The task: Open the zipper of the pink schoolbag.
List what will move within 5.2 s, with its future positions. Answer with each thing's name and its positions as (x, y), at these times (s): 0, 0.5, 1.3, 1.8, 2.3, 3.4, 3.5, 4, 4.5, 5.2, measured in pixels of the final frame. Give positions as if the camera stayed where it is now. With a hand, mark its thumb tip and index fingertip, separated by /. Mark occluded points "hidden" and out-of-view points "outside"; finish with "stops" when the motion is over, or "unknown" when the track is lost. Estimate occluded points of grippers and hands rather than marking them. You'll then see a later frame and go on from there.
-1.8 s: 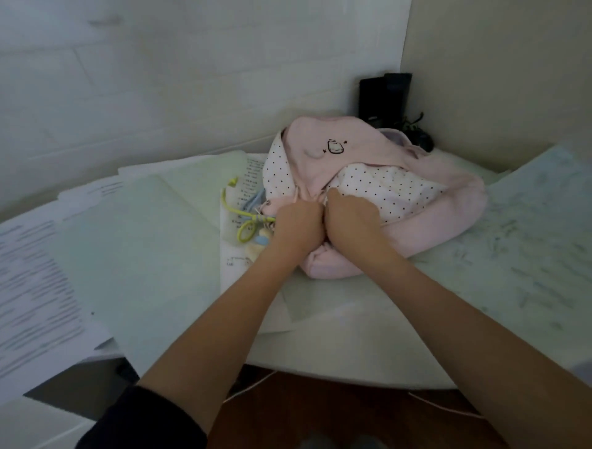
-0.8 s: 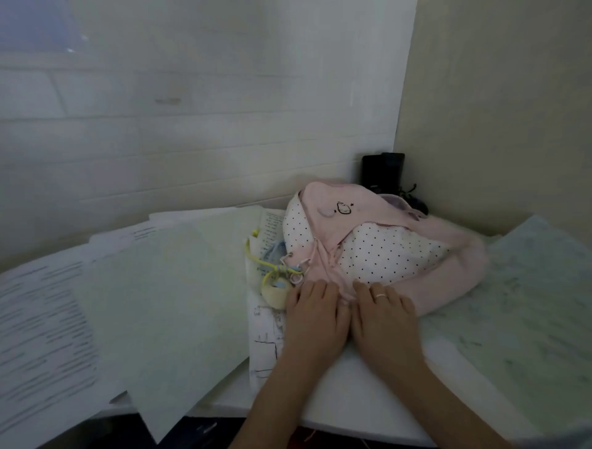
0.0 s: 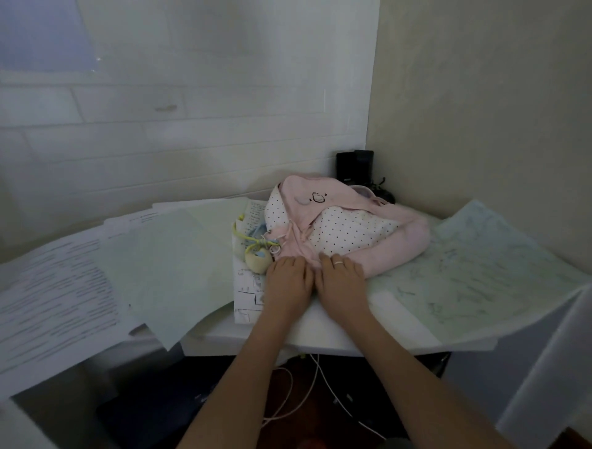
pink schoolbag with polka-dot panels: (344, 227) (347, 226) (340, 231) (341, 229) (347, 229) (335, 195) (320, 187) (312, 204) (348, 241) (338, 251)
left hand: (308, 268)/(303, 281) (302, 236)/(295, 252) (301, 244)/(306, 253) (300, 243)/(303, 249) (303, 244)/(303, 255) (284, 173)/(283, 164) (286, 158)/(289, 157) (288, 205)/(270, 140) (366, 236)/(366, 246) (374, 230)/(383, 221)
right hand: (319, 270)/(326, 265) (317, 269)/(319, 272) (325, 246)/(328, 252) (323, 244)/(326, 252) (314, 236)/(322, 244) (299, 180)/(303, 167) (308, 175)/(305, 163) (351, 178)/(342, 178) (393, 217)/(400, 212) (378, 233)/(380, 234)

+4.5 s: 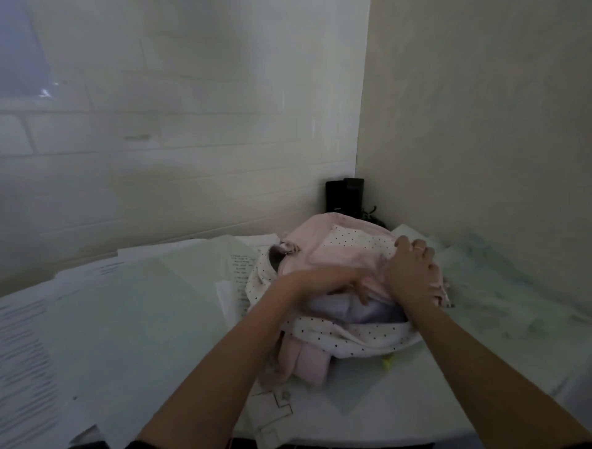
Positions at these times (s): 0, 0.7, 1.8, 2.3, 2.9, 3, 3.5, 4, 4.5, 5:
pink schoolbag with polka-dot panels: (344, 287) (334, 293) (339, 287) (336, 289) (338, 287) (338, 289) (350, 291) (343, 279) (397, 217) (419, 256)
left hand: (366, 286)/(365, 295) (372, 272)/(381, 261) (315, 221)/(311, 226) (327, 254)/(319, 255) (283, 264)/(250, 240) (285, 272)/(253, 260) (301, 260)/(296, 260) (294, 252)/(295, 254) (362, 209)/(362, 208) (431, 286)/(436, 324)
right hand: (391, 258)/(399, 251) (376, 274)/(377, 274) (375, 268)/(376, 275) (341, 276)/(342, 268) (339, 286)/(351, 252) (339, 286)/(351, 254) (326, 291)/(339, 262) (345, 245)/(354, 243) (407, 141)/(391, 131) (411, 262)/(411, 267)

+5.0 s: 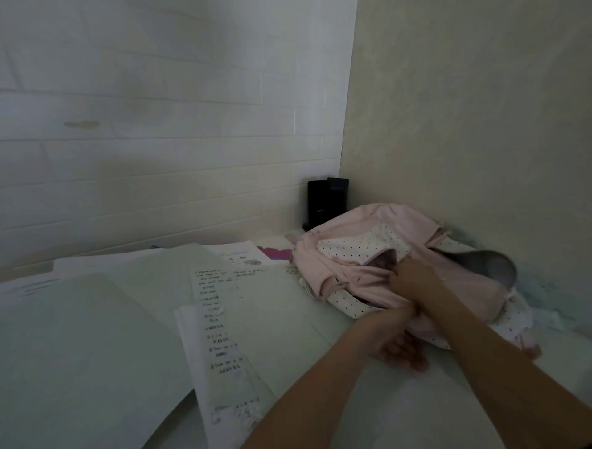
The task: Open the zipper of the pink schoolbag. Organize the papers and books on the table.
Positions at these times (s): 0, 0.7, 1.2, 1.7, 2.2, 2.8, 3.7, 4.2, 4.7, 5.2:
pink schoolbag with polka-dot panels: (407, 268) (400, 276) (386, 278) (375, 316) stops
folded green papers with circle drawing: (310, 333) (310, 333) (310, 333) (307, 349) (276, 333) (286, 344) (282, 332) (260, 336) (253, 325) (279, 274)
pale green handwritten sheet: (220, 319) (220, 319) (187, 321) (184, 301) (167, 314) (97, 389) stops
left hand: (419, 304)/(424, 348) (285, 281)/(277, 285) (234, 296)/(198, 271) (239, 302)/(226, 257) (207, 271)/(190, 249) (239, 299)/(215, 292) (219, 289)/(203, 275) (200, 263)/(222, 273) (207, 287)/(210, 280) (168, 242)/(188, 243)
right hand: (397, 273)/(397, 277) (369, 263)/(383, 259) (356, 254)/(383, 244) (312, 261)/(310, 258) (239, 319)/(252, 287) (304, 302)/(294, 286) (310, 282)/(294, 260) (246, 302)/(226, 280) (259, 383)/(242, 312) (323, 281)/(320, 261)

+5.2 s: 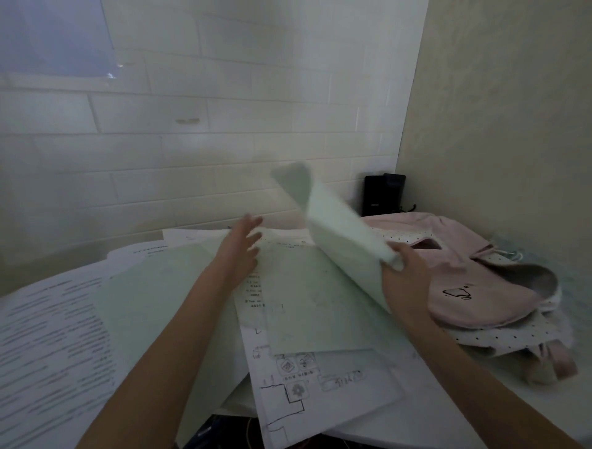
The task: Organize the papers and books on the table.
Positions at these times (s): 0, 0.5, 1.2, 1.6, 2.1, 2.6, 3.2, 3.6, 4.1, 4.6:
folded green papers with circle drawing: (342, 255) (348, 257) (272, 253) (241, 272) (258, 217) (275, 227) (314, 210) (304, 208) (297, 217) (383, 228)
left hand: (255, 219)/(266, 222) (296, 271)/(269, 226) (181, 224)/(179, 217) (141, 236)/(151, 236) (243, 245)/(249, 245) (243, 245)/(247, 218) (292, 235)/(284, 214) (284, 132)/(266, 81) (276, 163)/(254, 120) (302, 264)/(288, 262)
right hand: (386, 263)/(383, 244) (378, 232)/(376, 213) (270, 267)/(251, 246) (223, 340)/(239, 282) (272, 247)/(258, 247) (313, 230)/(328, 224) (330, 212)/(336, 203) (323, 211)/(330, 196) (315, 246)/(312, 235) (396, 255)/(398, 251)

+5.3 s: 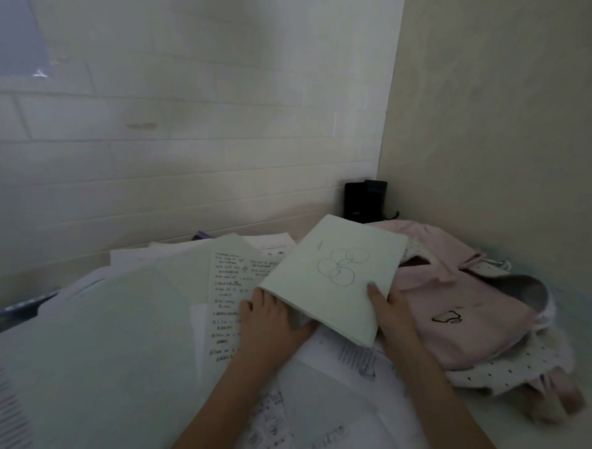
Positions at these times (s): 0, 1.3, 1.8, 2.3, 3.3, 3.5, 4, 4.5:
folded green papers with circle drawing: (338, 273) (364, 261) (361, 263) (323, 296) (360, 289) (361, 298) (347, 305) (332, 365)
folded white printed test paper: (347, 356) (299, 345) (273, 309) (259, 294) (304, 288) (308, 291) (296, 280) (342, 287)
left hand: (318, 321)/(282, 303) (283, 277)/(268, 259) (218, 267)/(219, 278) (240, 270)/(228, 249) (282, 265)/(288, 278) (273, 255)/(298, 266) (269, 249)/(274, 258) (313, 261)/(310, 281)
right hand: (368, 282)/(364, 279) (385, 285)/(387, 273) (388, 285)/(389, 273) (357, 295)/(352, 285) (366, 286)/(362, 278) (359, 289)/(353, 279) (343, 296)/(336, 281) (334, 291)/(332, 278)

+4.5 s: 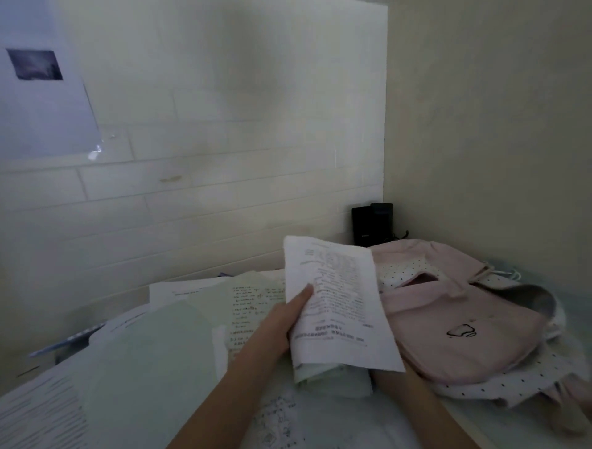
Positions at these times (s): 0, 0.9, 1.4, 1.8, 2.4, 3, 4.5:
folded green papers with circle drawing: (338, 378) (290, 409) outside (309, 448) (278, 438) outside outside
folded white printed test paper: (338, 304) (283, 326) (292, 325) (312, 355) (276, 356) (305, 372) (305, 372)
large blank pale green sheet: (148, 375) (148, 375) (148, 375) (159, 418) (137, 412) (163, 399) outside
pale green handwritten sheet: (254, 319) (254, 319) (254, 319) (254, 319) (254, 319) (265, 326) (255, 265)
left hand: (317, 283)/(318, 302) (272, 298)/(275, 305) (289, 308)/(291, 297) (211, 342)/(152, 333) (126, 322)/(144, 325) (137, 348)/(126, 319) (215, 279)/(236, 276)
right hand: (337, 309)/(336, 298) (327, 314)/(318, 304) (334, 302)/(333, 295) (348, 326)/(353, 321) (327, 322)/(338, 296) (244, 433)/(240, 349) (251, 274)/(247, 264)

